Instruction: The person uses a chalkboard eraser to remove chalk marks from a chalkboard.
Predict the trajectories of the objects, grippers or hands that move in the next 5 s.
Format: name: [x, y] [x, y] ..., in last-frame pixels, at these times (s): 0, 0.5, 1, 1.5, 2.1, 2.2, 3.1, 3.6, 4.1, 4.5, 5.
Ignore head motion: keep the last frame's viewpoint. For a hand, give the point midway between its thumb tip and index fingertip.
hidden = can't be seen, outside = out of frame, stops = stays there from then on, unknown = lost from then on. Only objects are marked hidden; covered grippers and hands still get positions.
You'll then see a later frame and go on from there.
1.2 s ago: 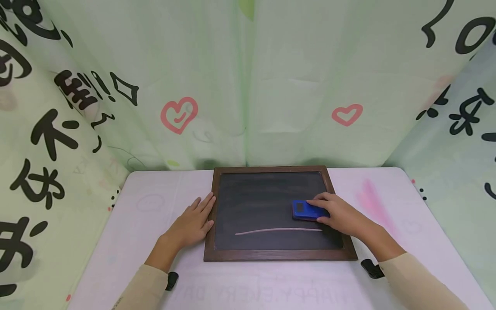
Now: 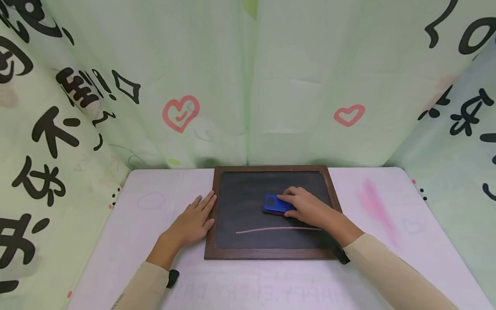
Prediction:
blue chalkboard eraser: [278, 205] [249, 203] [232, 203] [231, 204] [237, 214] [241, 214] [289, 210] [309, 211] [313, 218] [311, 225] [303, 229]
right hand: [286, 204] [256, 203] [241, 200] [239, 202] [248, 212] [252, 212] [298, 210] [317, 212] [322, 219] [320, 225] [313, 228]

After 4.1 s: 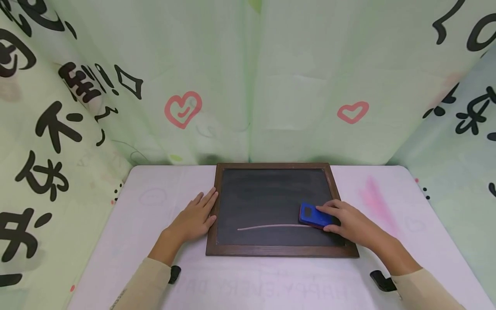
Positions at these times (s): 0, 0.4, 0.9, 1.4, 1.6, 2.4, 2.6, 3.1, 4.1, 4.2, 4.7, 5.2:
blue chalkboard eraser: [315, 216] [313, 223] [305, 227] [291, 226] [281, 226] [235, 232] [231, 234] [231, 233] [270, 226] [276, 226] [311, 224] [318, 227]
right hand: [325, 217] [322, 223] [315, 226] [300, 225] [291, 225] [246, 231] [241, 233] [240, 232] [280, 225] [287, 225] [319, 223] [326, 225]

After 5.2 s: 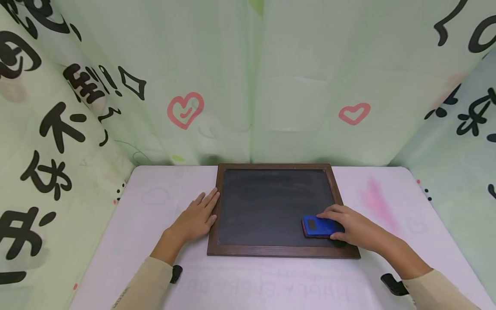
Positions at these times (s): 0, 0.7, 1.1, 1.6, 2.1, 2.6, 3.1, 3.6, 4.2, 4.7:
blue chalkboard eraser: [319, 227] [292, 232] [271, 234] [248, 233] [232, 232] [232, 232] [251, 229] [282, 221] [318, 217] [318, 217]
right hand: [328, 225] [301, 231] [281, 234] [258, 234] [241, 233] [242, 232] [260, 229] [291, 220] [326, 216] [326, 215]

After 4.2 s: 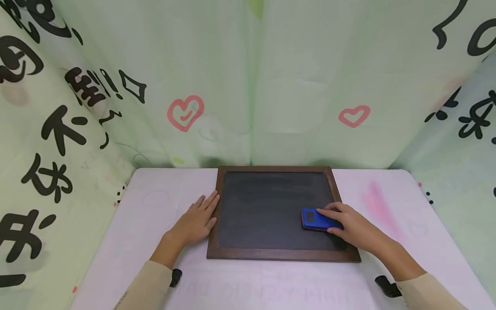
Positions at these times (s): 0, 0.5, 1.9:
blue chalkboard eraser: [319, 220] [319, 220] [377, 186]
right hand: [327, 219] [326, 218] [381, 186]

